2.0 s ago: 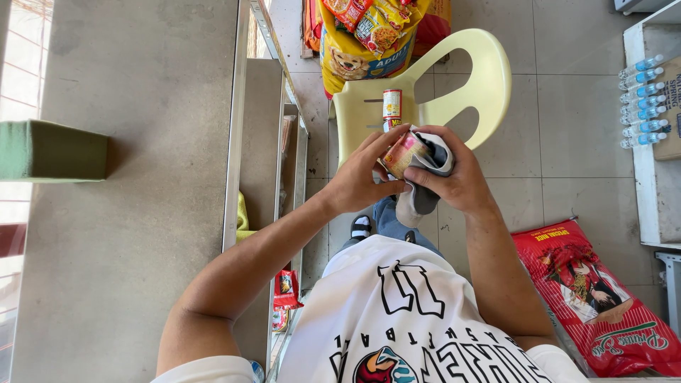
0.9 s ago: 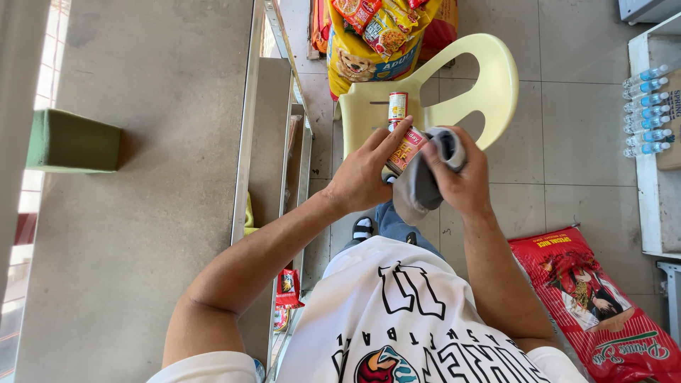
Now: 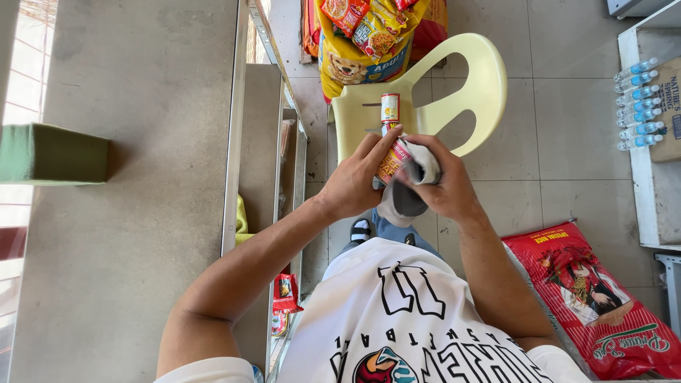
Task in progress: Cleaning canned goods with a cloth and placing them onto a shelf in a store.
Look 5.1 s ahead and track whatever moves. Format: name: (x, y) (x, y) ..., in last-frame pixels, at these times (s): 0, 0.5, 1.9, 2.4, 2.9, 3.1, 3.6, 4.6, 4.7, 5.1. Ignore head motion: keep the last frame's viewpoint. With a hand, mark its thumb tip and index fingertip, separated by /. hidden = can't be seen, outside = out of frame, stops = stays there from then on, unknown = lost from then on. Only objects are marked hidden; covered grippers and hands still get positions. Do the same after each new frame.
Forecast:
small pink-orange beef loaf can: (393, 162) (392, 160) (396, 170) (394, 171) (401, 170) (395, 167) (391, 166) (381, 165) (373, 157) (378, 160)
grey and white cloth: (410, 183) (413, 181) (424, 169) (413, 176) (429, 169) (418, 172) (412, 180) (400, 170) (391, 178) (385, 179)
left hand: (380, 186)/(398, 123) (387, 183)/(399, 121) (394, 192)/(411, 140) (385, 192)/(410, 146) (393, 192)/(407, 143) (387, 189)/(409, 140) (377, 185)/(403, 143) (392, 189)/(395, 144) (389, 186)/(391, 136) (386, 191)/(391, 136)
right hand: (392, 176)/(402, 141) (410, 157)/(413, 141) (416, 156)/(423, 145) (384, 202)/(405, 134) (428, 140)/(431, 144) (386, 195)/(410, 128) (383, 189)/(404, 139) (394, 184)/(391, 148) (389, 199)/(376, 175) (388, 200)/(370, 187)

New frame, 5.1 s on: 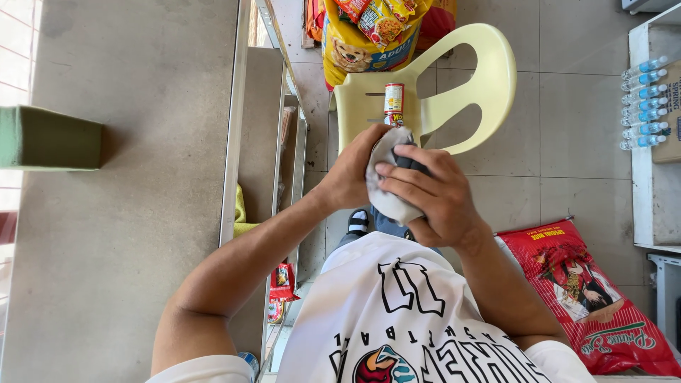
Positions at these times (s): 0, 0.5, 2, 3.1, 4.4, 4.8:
grey and white cloth: (392, 176) (418, 174) (410, 188) (446, 151) (413, 185) (417, 187)
left hand: (391, 187)/(399, 130) (395, 188)/(405, 137) (395, 191)/(408, 137) (415, 177)/(400, 125) (402, 181)/(407, 130) (396, 184)/(405, 132)
right hand: (394, 197)/(376, 183) (425, 186)/(403, 169) (415, 200)/(396, 183) (445, 175)/(443, 150) (409, 224)/(398, 189) (417, 226)/(401, 191)

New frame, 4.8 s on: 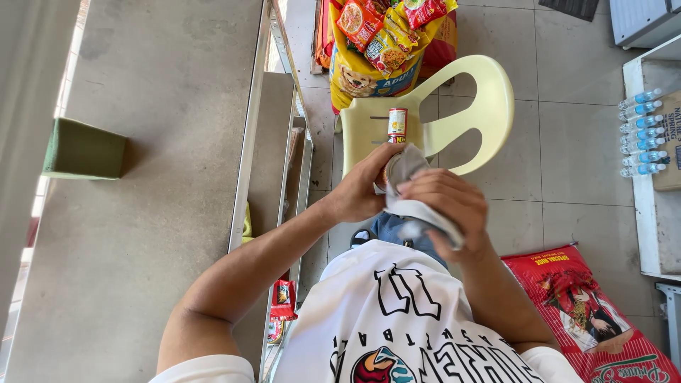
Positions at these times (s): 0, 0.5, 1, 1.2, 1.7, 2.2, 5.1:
small pink-orange beef loaf can: (390, 171) (400, 163) (382, 170) (398, 167) (376, 166) (377, 159) outside
grey and white cloth: (418, 197) (468, 174) (411, 173) (470, 179) (421, 168) (424, 198) hidden
left hand: (399, 197)/(408, 148) (416, 192)/(413, 140) (408, 192)/(413, 142) (402, 178)/(404, 144) (364, 134)/(394, 163) (364, 135)/(375, 145) unknown
right hand: (419, 233)/(404, 202) (481, 193)/(459, 143) (414, 213)/(395, 183) (521, 177)/(509, 152) (428, 177)/(425, 130) (430, 199)/(397, 179) unknown

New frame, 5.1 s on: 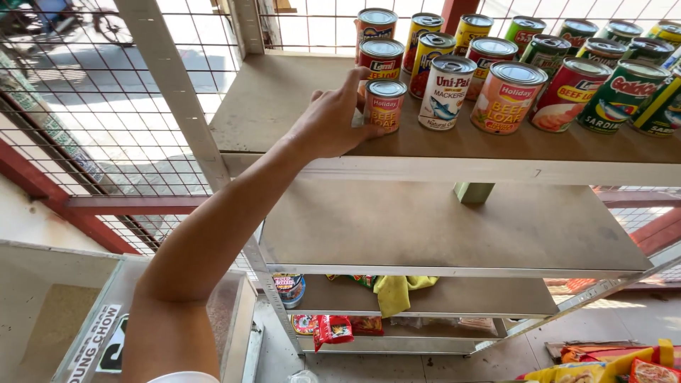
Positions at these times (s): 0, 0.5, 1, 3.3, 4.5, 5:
small pink-orange beef loaf can: (384, 106) (374, 108) (399, 119) hidden hidden hidden
grey and white cloth: hidden hidden outside outside (566, 318) (533, 316)
large red cream corn can: outside outside outside (563, 330) (524, 317) (550, 298)
left hand: (378, 132)/(367, 71) (369, 133)/(353, 70) (412, 192)/(401, 154) (514, 305)/(541, 331) (553, 307)/(554, 343) (557, 298)/(570, 341)

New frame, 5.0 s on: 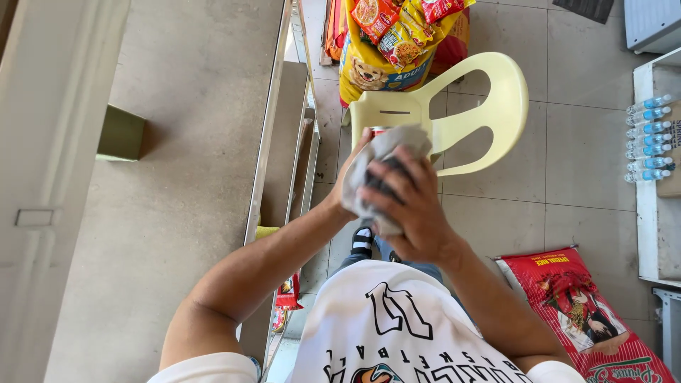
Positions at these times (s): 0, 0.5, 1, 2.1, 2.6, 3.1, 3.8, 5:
grey and white cloth: (381, 173) (384, 164) (390, 167) (449, 129) (459, 145) (451, 171) (431, 156) (400, 207)
large red cream corn can: (378, 149) (373, 177) (374, 172) (404, 181) (411, 182) (404, 171) (398, 172) (405, 157)
left hand: (366, 117)/(402, 140) (366, 126)/(389, 144) (363, 125)/(390, 145) (393, 137)/(411, 173) (395, 139)/(416, 171) (396, 142)/(405, 161) (382, 136)/(404, 162) (385, 128)/(417, 156)
right hand: (370, 222)/(359, 182) (382, 203)/(373, 167) (386, 214)/(375, 180) (440, 147)/(439, 112) (443, 163)/(447, 120) (445, 193)/(440, 154) (422, 186)/(417, 140) (392, 239)/(394, 189)

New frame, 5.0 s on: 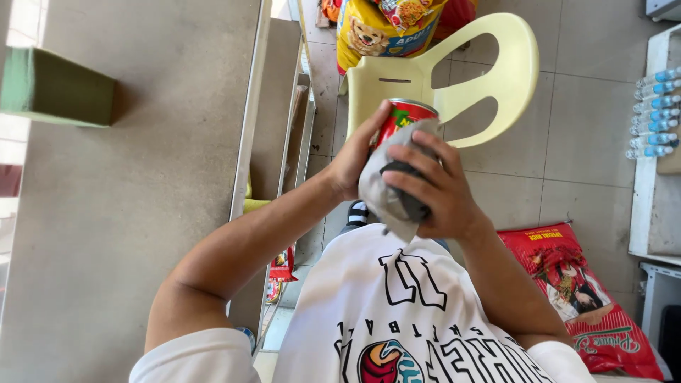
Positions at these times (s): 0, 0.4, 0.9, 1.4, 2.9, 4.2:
grey and white cloth: (396, 183) (403, 161) (427, 134) (466, 113) (431, 160) (410, 190)
large red cream corn can: (402, 130) (386, 135) (394, 152) (407, 156) (394, 149) (388, 152)
left hand: (382, 94)/(416, 128) (374, 93)/(410, 122) (385, 103)/(414, 136) (395, 105)/(417, 147) (385, 101)/(409, 134) (378, 106)/(406, 138)
right hand: (386, 217)/(390, 163) (394, 198)/(384, 146) (415, 169)/(416, 115) (452, 152)/(461, 87) (417, 193)/(413, 140) (395, 219)/(387, 169)

